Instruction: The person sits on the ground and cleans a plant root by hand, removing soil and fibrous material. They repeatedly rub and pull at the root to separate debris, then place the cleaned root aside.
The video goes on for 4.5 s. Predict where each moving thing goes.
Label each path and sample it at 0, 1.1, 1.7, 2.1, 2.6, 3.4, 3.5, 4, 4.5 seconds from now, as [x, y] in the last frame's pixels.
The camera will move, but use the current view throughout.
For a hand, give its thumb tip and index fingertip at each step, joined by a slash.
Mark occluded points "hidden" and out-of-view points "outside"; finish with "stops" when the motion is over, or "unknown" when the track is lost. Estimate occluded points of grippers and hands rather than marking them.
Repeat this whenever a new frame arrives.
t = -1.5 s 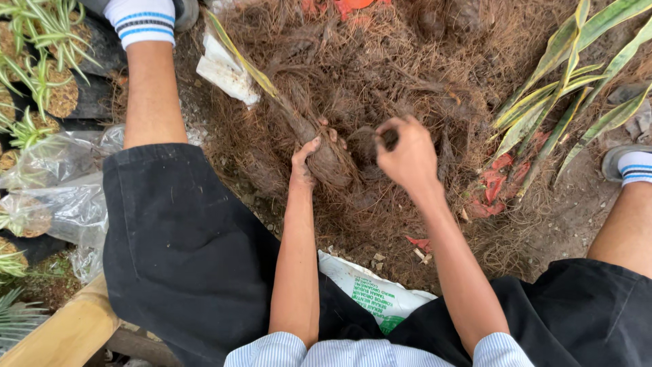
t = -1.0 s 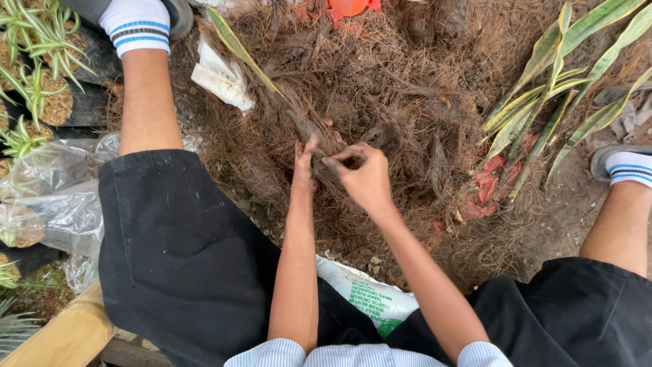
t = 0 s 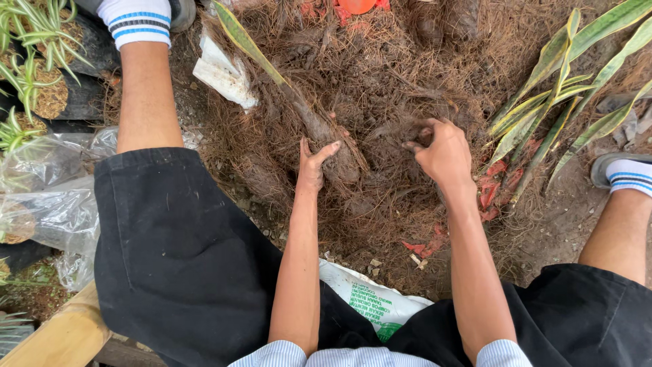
right hand: [415, 147]/[419, 124] [392, 96]/[396, 91] [371, 51]/[371, 35] [396, 89]/[391, 76] [421, 98]/[424, 100] [400, 110]/[390, 75] [393, 109]/[384, 76] [386, 116]/[382, 95] [402, 141]/[401, 125]

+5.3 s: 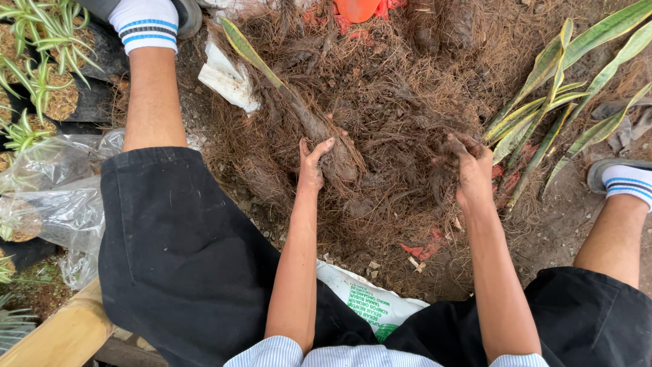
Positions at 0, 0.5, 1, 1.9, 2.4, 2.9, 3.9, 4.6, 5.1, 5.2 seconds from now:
snake plant cutting with fiber-wrapped root: [309, 120] [308, 118] [310, 121] [312, 121] [312, 121] [312, 122] [315, 121] [307, 124] [296, 128] [297, 128]
dark strip of matted fiber: hidden hidden hidden [346, 145] [345, 135] [366, 137] [369, 131] [369, 126] hidden hidden
left hand: [330, 142]/[304, 138] [330, 142]/[304, 139] [330, 140]/[303, 138] [328, 143]/[305, 137] [336, 151]/[311, 136] [334, 146]/[305, 140] [337, 145]/[306, 142] [329, 143]/[302, 144] [325, 144]/[300, 152] [326, 143]/[301, 150]
right hand: [452, 137]/[450, 137] [426, 150]/[427, 142] [452, 142]/[462, 140] [352, 159]/[355, 153] [347, 156]/[364, 143] [362, 155]/[369, 151] [362, 145]/[369, 140] [380, 119]/[394, 109] [304, 97]/[295, 82] [308, 102]/[285, 77]

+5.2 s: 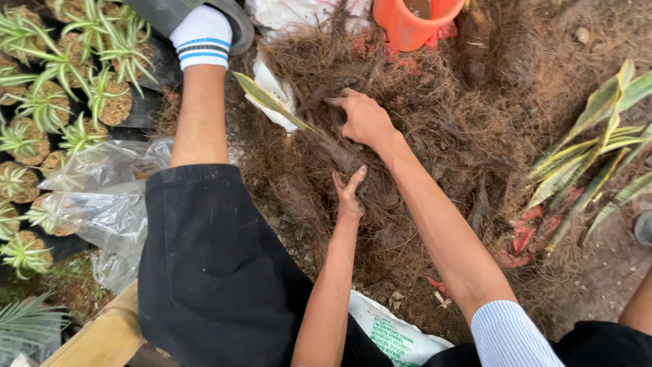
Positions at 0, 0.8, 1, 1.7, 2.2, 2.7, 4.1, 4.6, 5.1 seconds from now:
snake plant cutting with fiber-wrapped root: [332, 148] [332, 144] [334, 141] [332, 143] [344, 158] [366, 140] [331, 145] [328, 144] [385, 167]
loose clump of brown fiber: [341, 90] [347, 104] [370, 105] [431, 152] [462, 219] [442, 201] [375, 189] hidden hidden
left hand: [362, 168]/[332, 168] [361, 165]/[333, 166] [363, 163]/[334, 162] [359, 166]/[331, 166] [362, 180]/[372, 155] [392, 185]/[351, 164] [354, 169]/[360, 163] [366, 191]/[338, 144] [422, 204]/[410, 174]
right hand: [352, 126]/[331, 99] [348, 115]/[347, 107] [367, 113]/[370, 97] [454, 146]/[448, 150] [475, 210]/[488, 194] [458, 230]/[456, 230] [449, 214]/[452, 193] [374, 234]/[401, 150] [387, 237]/[393, 198]

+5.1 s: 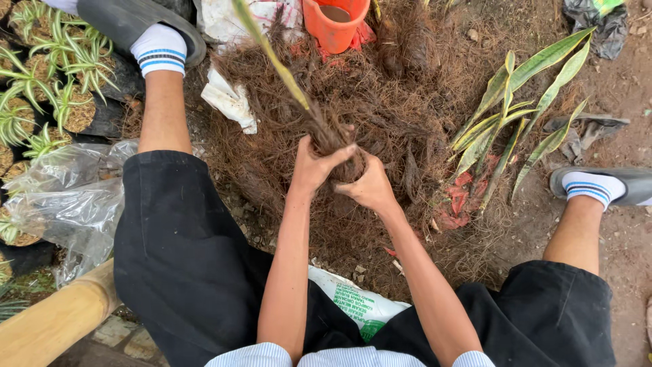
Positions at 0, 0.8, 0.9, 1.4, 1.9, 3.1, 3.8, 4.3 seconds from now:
snake plant cutting with fiber-wrapped root: [322, 128] [374, 142] [380, 141] [354, 157] [353, 166] [360, 181] [346, 189] [352, 173]
left hand: [350, 147]/[343, 132] [413, 161]/[381, 139] [411, 160]/[391, 139] [396, 180]/[379, 159] [386, 193]/[377, 181] [398, 192]/[390, 194] [365, 176]/[359, 173] [388, 180]/[379, 169]
right hand: [335, 187]/[338, 159] [369, 212]/[371, 182] [372, 212]/[377, 181] [366, 227]/[399, 182] [410, 236]/[401, 187] [367, 244]/[373, 206] [371, 251]/[403, 191] [367, 234]/[388, 202]

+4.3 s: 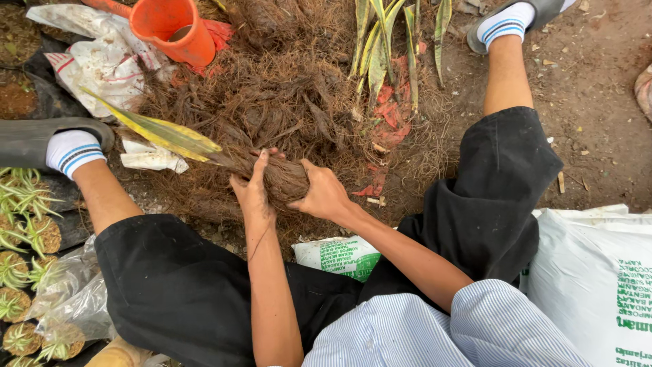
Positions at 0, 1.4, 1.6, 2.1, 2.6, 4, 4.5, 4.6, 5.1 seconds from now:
snake plant cutting with fiber-wrapped root: [239, 165] [244, 171] [254, 169] [246, 172] [254, 174] [254, 161] [262, 160] [264, 160] [269, 159]
left hand: [263, 154]/[257, 149] [270, 156]/[261, 157] [275, 159]/[274, 164] [261, 157]/[257, 162] [273, 160]/[273, 166] [283, 155]/[272, 154] [288, 162]/[260, 171] [291, 164]/[263, 170] [297, 165]/[267, 171]
right hand: [290, 206]/[298, 170] [298, 205]/[292, 166] [302, 206]/[298, 182] [295, 206]/[300, 175] [294, 204]/[301, 187] [298, 205]/[301, 170] [376, 148]/[374, 144] [398, 146]/[398, 140] [407, 158]/[410, 155]

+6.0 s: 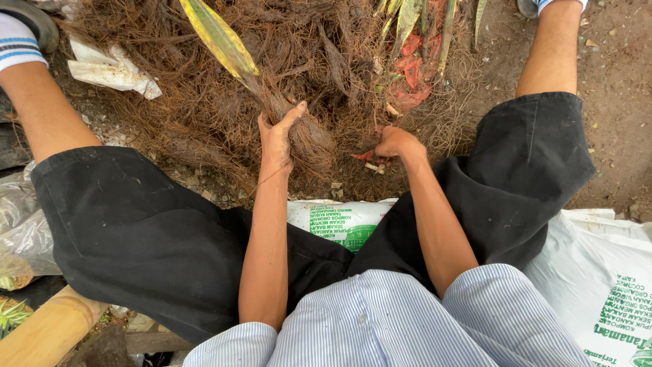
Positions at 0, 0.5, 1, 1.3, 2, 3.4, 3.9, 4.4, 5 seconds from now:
snake plant cutting with fiber-wrapped root: [270, 98] [293, 98] [306, 102] [304, 99] [315, 96] [322, 79] [283, 74] [218, 95] [248, 78]
thin brown fiber strand: hidden [370, 132] [369, 136] [385, 146] [353, 154] [367, 100] [351, 104] [309, 161] [321, 139]
left hand: [301, 109]/[263, 110] [323, 116]/[294, 108] [335, 119]/[315, 107] [332, 114]/[307, 110] [328, 114]/[321, 106] [339, 134]/[321, 100] [322, 132]/[311, 69] [265, 116]/[219, 69] [289, 137]/[273, 72]
right hand: [378, 156]/[383, 152] [385, 127]/[376, 124] [395, 132]/[382, 127] [407, 143]/[400, 141] [367, 151]/[361, 141] [385, 96]/[383, 95] [368, 111]/[360, 107] [307, 166]/[299, 155] [355, 126]/[339, 125]

